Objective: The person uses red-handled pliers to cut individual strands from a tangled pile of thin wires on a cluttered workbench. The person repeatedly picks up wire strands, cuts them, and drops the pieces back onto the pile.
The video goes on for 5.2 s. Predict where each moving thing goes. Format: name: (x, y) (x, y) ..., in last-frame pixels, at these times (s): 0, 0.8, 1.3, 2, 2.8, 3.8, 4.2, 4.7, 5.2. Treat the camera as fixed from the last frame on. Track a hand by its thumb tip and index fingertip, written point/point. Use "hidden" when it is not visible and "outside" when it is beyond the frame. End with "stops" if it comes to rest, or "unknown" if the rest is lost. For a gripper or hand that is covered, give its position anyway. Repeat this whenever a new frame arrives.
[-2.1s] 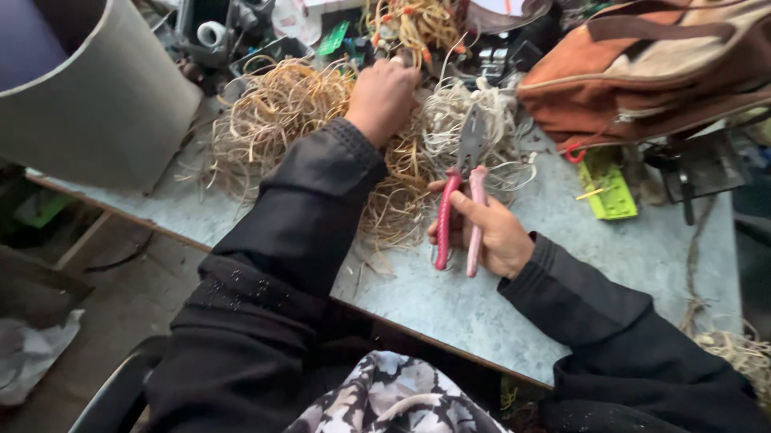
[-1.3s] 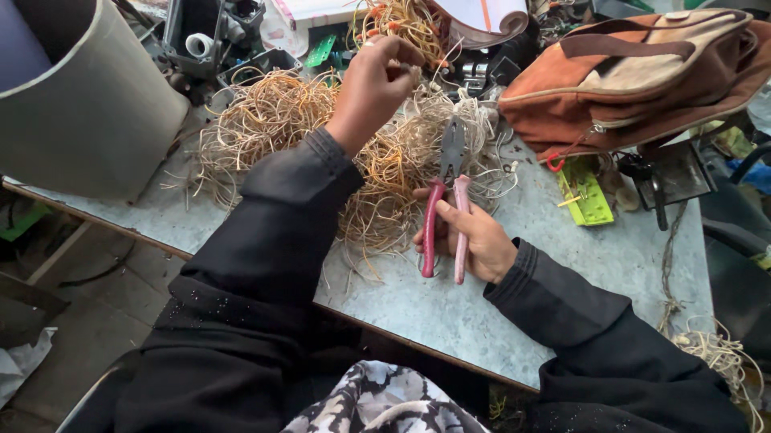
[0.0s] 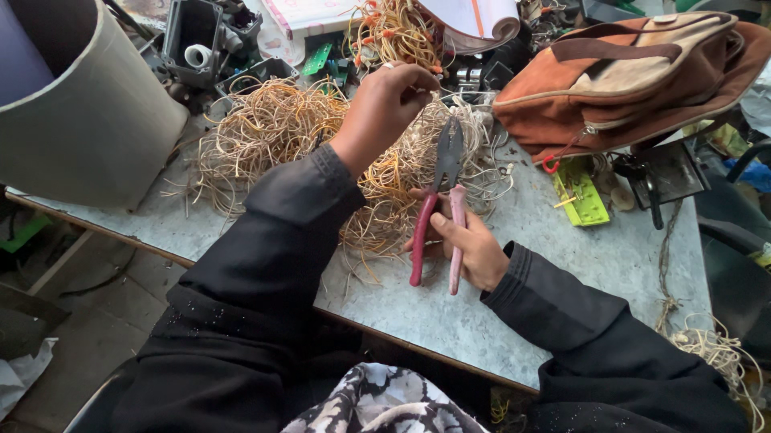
short white wire piece: (438, 91) (441, 97) (441, 110) (440, 128) (443, 151) (442, 155) (445, 152) (430, 117) hidden
left hand: (430, 95)/(433, 86) (423, 103)/(432, 94) (426, 113)/(425, 99) (433, 124)/(436, 111) (438, 146)/(441, 138) (433, 157)/(438, 148) (436, 155)/(437, 146) (425, 122)/(416, 106) (116, 47)/(79, 5)
right hand: (437, 215)/(415, 194) (440, 216)/(417, 197) (436, 227)/(415, 208) (441, 230)/(418, 205) (441, 225)/(415, 202) (452, 221)/(422, 189) (446, 218)/(422, 197) (444, 225)/(423, 212) (441, 219)/(419, 197)

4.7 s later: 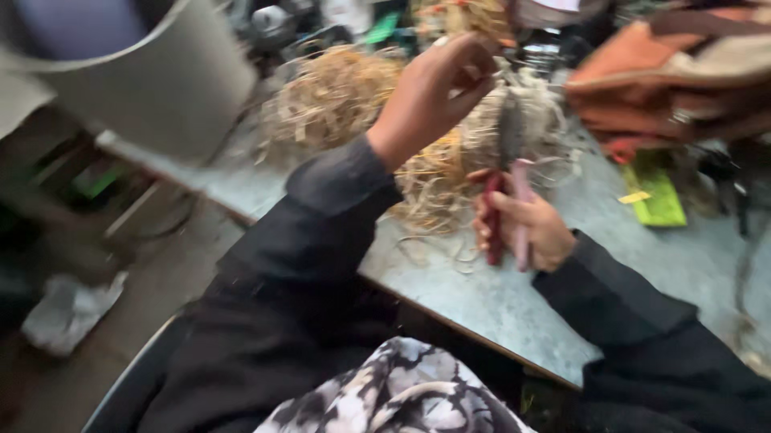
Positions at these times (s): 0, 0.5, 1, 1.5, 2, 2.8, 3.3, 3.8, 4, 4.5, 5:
short white wire piece: hidden hidden hidden hidden (556, 32) (525, 85) (524, 106) (524, 105) (525, 107) (516, 102) (518, 103)
left hand: (492, 78)/(485, 59) outside (499, 35)/(502, 37) (492, 62)/(506, 45) (546, 32)/(562, 19) (510, 89)/(518, 76) (512, 109)/(523, 96) (514, 112)/(523, 99) (515, 111)/(525, 99) (506, 104)/(516, 94) (506, 104)/(515, 96)
right hand: (499, 195)/(477, 180) (497, 188)/(474, 164) (511, 193)/(479, 170) (502, 194)/(479, 165) (506, 190)/(486, 156) (500, 192)/(484, 150) (507, 190)/(487, 158) (504, 194)/(482, 168) (506, 194)/(483, 167) (511, 181)/(481, 183) (502, 186)/(479, 180)

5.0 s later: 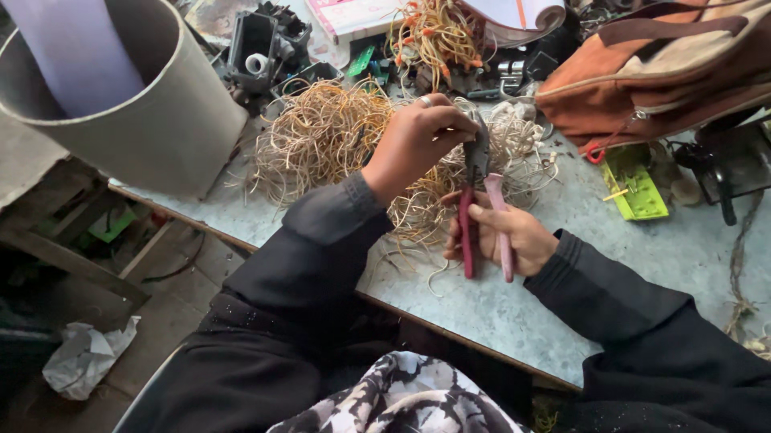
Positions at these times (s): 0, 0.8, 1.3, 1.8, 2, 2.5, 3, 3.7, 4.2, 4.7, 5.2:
red and pink handled pliers: (478, 177) (479, 181) (469, 192) (470, 188) (473, 186) (464, 186) (472, 185) (478, 181) (471, 181) (471, 185) (477, 186)
short white wire piece: hidden hidden hidden hidden (491, 94) (459, 111) (472, 125) (471, 141) (466, 127) (456, 111) (474, 142)
left hand: (467, 135)/(473, 128) (396, 75)/(395, 56) (222, 64)/(231, 30) (498, 92)/(514, 98) (490, 89)/(497, 87) (454, 115)/(462, 101) (467, 128)/(468, 116) (466, 145)/(474, 134) (466, 129)/(462, 117) (456, 115)/(459, 99) (465, 143)/(473, 130)
right hand: (474, 208)/(453, 204) (474, 206)/(450, 207) (469, 220)/(443, 200) (474, 211)/(451, 206) (476, 214)/(448, 199) (470, 218)/(446, 192) (471, 219)/(456, 185) (477, 213)/(457, 180) (468, 218)/(456, 213) (474, 217)/(448, 189) (476, 214)/(460, 173)

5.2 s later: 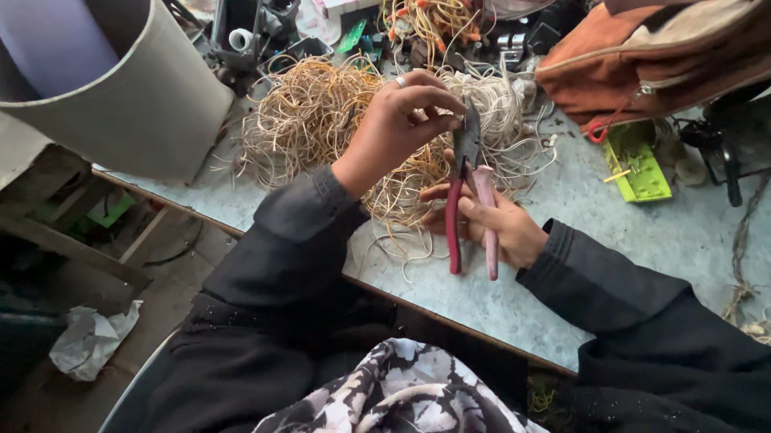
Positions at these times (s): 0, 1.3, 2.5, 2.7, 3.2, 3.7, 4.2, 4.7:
red and pink handled pliers: (466, 168) (464, 169) (463, 168) (462, 170) (450, 173) (459, 167) stops
left hand: (454, 122)/(462, 108) (432, 79)/(427, 67) (500, 55)/(517, 48) (471, 64)/(484, 54) (459, 102)/(466, 86) (450, 76)/(453, 65) (457, 90)/(454, 79) (449, 83)/(443, 71)
right hand: (464, 198)/(449, 154) (463, 203)/(446, 165) (468, 203)/(460, 168) (467, 204)/(459, 169) (460, 211)/(451, 179) (467, 201)/(458, 170) stops

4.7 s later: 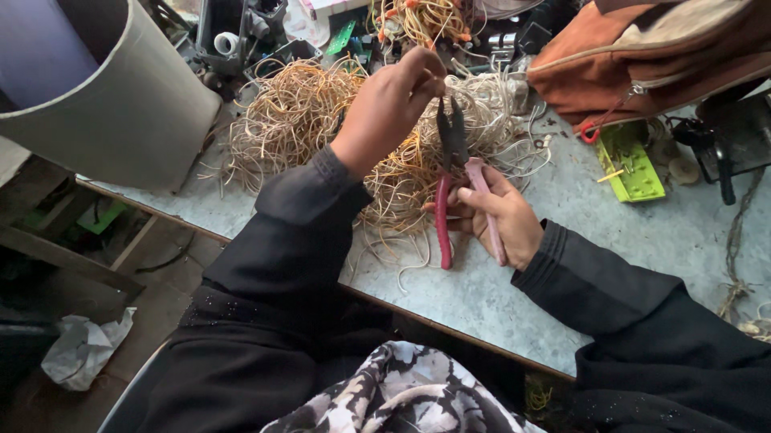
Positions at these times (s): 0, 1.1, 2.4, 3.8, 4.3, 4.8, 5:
red and pink handled pliers: (455, 164) (454, 163) (451, 162) (458, 159) (465, 168) (467, 175) (479, 166)
short white wire piece: (445, 91) (444, 103) (437, 106) (445, 115) hidden hidden hidden
left hand: (441, 81)/(434, 69) (443, 99)/(435, 87) (431, 101)/(438, 90) (443, 115)/(451, 106) (452, 127)/(462, 118) (449, 109)/(453, 96) (391, 56)/(385, 31)
right hand: (466, 192)/(454, 169) (467, 195)/(456, 165) (473, 207)/(453, 159) (474, 200)/(454, 149) (466, 196)/(438, 186) (463, 192)/(453, 206) (465, 184)/(452, 195)

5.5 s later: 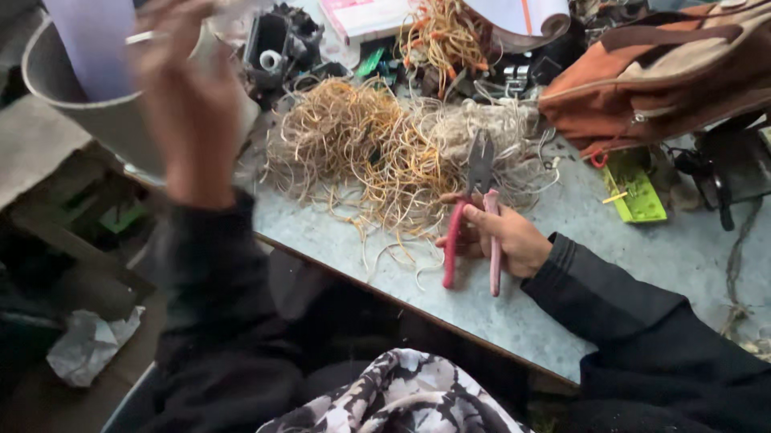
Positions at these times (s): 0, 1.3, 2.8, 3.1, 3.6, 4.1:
short white wire piece: hidden (467, 103) (487, 150) (488, 153) (488, 156) hidden
left hand: (219, 53)/(211, 11) (461, 103)/(463, 96) (482, 146)/(494, 138) (482, 152)/(493, 146) (483, 160)/(493, 149) (361, 88)/(363, 72)
right hand: (469, 209)/(445, 202) (465, 213)/(437, 201) (481, 206)/(452, 194) (483, 207)/(456, 198) (480, 212)/(456, 195) (470, 217)/(462, 211)

